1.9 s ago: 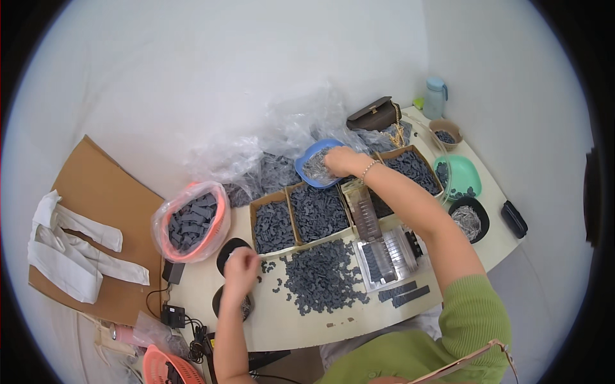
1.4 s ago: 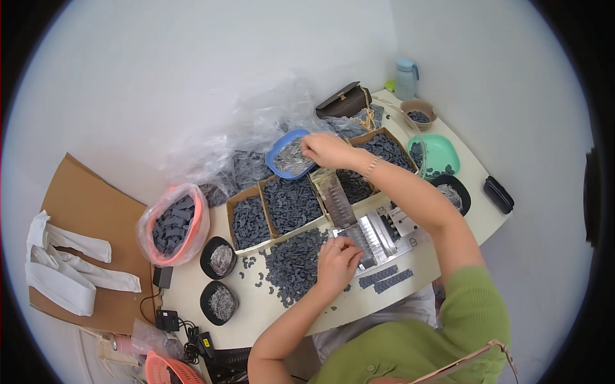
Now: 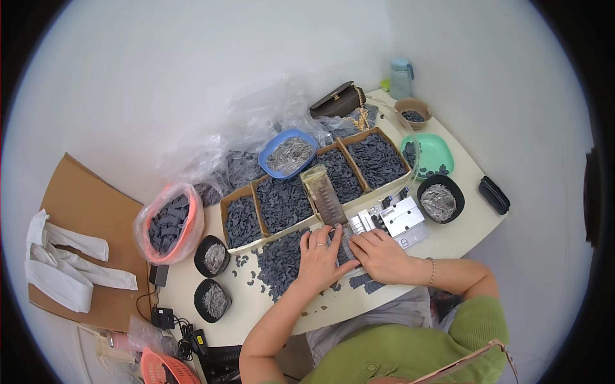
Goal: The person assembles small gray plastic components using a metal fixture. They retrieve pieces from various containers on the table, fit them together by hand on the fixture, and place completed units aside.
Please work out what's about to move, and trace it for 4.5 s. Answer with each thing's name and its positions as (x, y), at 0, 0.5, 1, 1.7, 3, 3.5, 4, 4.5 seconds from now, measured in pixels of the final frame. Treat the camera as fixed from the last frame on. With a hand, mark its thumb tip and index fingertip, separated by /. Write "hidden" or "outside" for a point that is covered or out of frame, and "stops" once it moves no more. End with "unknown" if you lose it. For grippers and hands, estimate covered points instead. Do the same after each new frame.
hinged brownish fixture lid: (324, 196) (324, 196) (324, 196) (324, 196) (327, 213) (346, 243) (328, 204) (323, 197)
left hand: (356, 262)/(341, 229) (352, 270)/(349, 241) (342, 269)/(346, 242) (343, 267)/(345, 245) (338, 259)/(321, 235) (313, 270)/(304, 252) (345, 272)/(343, 256) (344, 267)/(342, 264)
right hand: (364, 260)/(353, 243) (381, 204)/(365, 200) (397, 199)/(375, 198) (398, 197)/(385, 224) (333, 215)/(326, 194) (364, 287)/(353, 279) (336, 195)/(330, 177) (533, 311)/(504, 317)

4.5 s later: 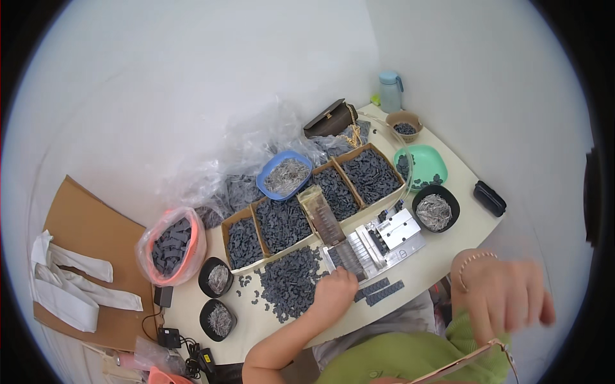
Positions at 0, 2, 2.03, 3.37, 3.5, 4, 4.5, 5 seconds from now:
gray plastic link strip: (337, 261) (355, 262) (355, 264) (351, 255) (352, 255) (354, 259) stops
left hand: (348, 282)/(346, 278) (319, 260)/(318, 254) (334, 271)/(331, 264) (333, 281)/(335, 273) (297, 234)/(297, 228) (309, 232)/(309, 227) (348, 292)/(353, 277) (319, 275)/(321, 271)
right hand: (534, 315)/(504, 323) (363, 253)/(357, 249) (360, 256)/(355, 250) (363, 286)/(358, 280) (366, 287)/(359, 281) (349, 194)/(346, 193) (349, 235)/(348, 232) (358, 278)/(350, 273)

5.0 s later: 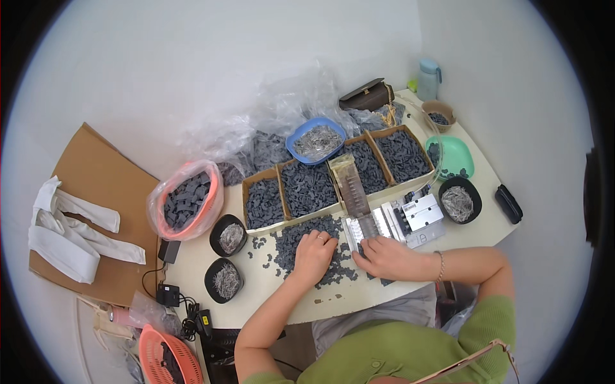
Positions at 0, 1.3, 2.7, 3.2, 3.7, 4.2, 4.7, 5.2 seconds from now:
left hand: (332, 247)/(335, 243) (350, 246)/(353, 241) (333, 239)/(337, 228) (326, 226)/(329, 222) (347, 244)/(356, 232) (346, 252)/(359, 236) (356, 233)/(353, 222) (357, 234)/(355, 226)
right hand: (371, 256)/(364, 249) (370, 244)/(364, 238) (370, 241)/(360, 229) (448, 164)/(447, 160) (446, 174)/(444, 168) (443, 150)/(443, 146) (364, 218)/(367, 215) (363, 225)/(362, 220)

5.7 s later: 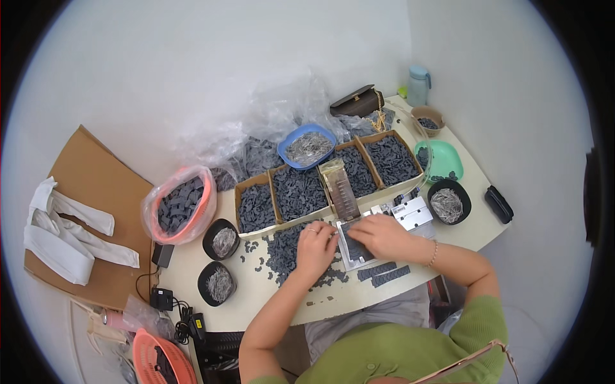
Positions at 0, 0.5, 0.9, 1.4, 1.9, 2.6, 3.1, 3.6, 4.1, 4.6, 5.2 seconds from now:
left hand: (336, 238)/(332, 232) (225, 262)/(221, 258) (217, 278)/(213, 277) (335, 258)/(331, 255) (365, 271)/(365, 253) (320, 258)/(307, 233) (223, 250)/(222, 247) (218, 247)/(214, 246) (353, 250)/(353, 247) (364, 270)/(351, 241) (361, 262)/(346, 232)
right hand: (364, 247)/(351, 231) (356, 274)/(351, 243) (434, 201)/(434, 193) (448, 204)/(450, 201) (391, 241)/(393, 237) (377, 255)/(371, 248) (341, 201)/(339, 200) (309, 161)/(309, 159) (317, 148)/(317, 147) (355, 224)/(356, 220) (373, 234)/(363, 223)

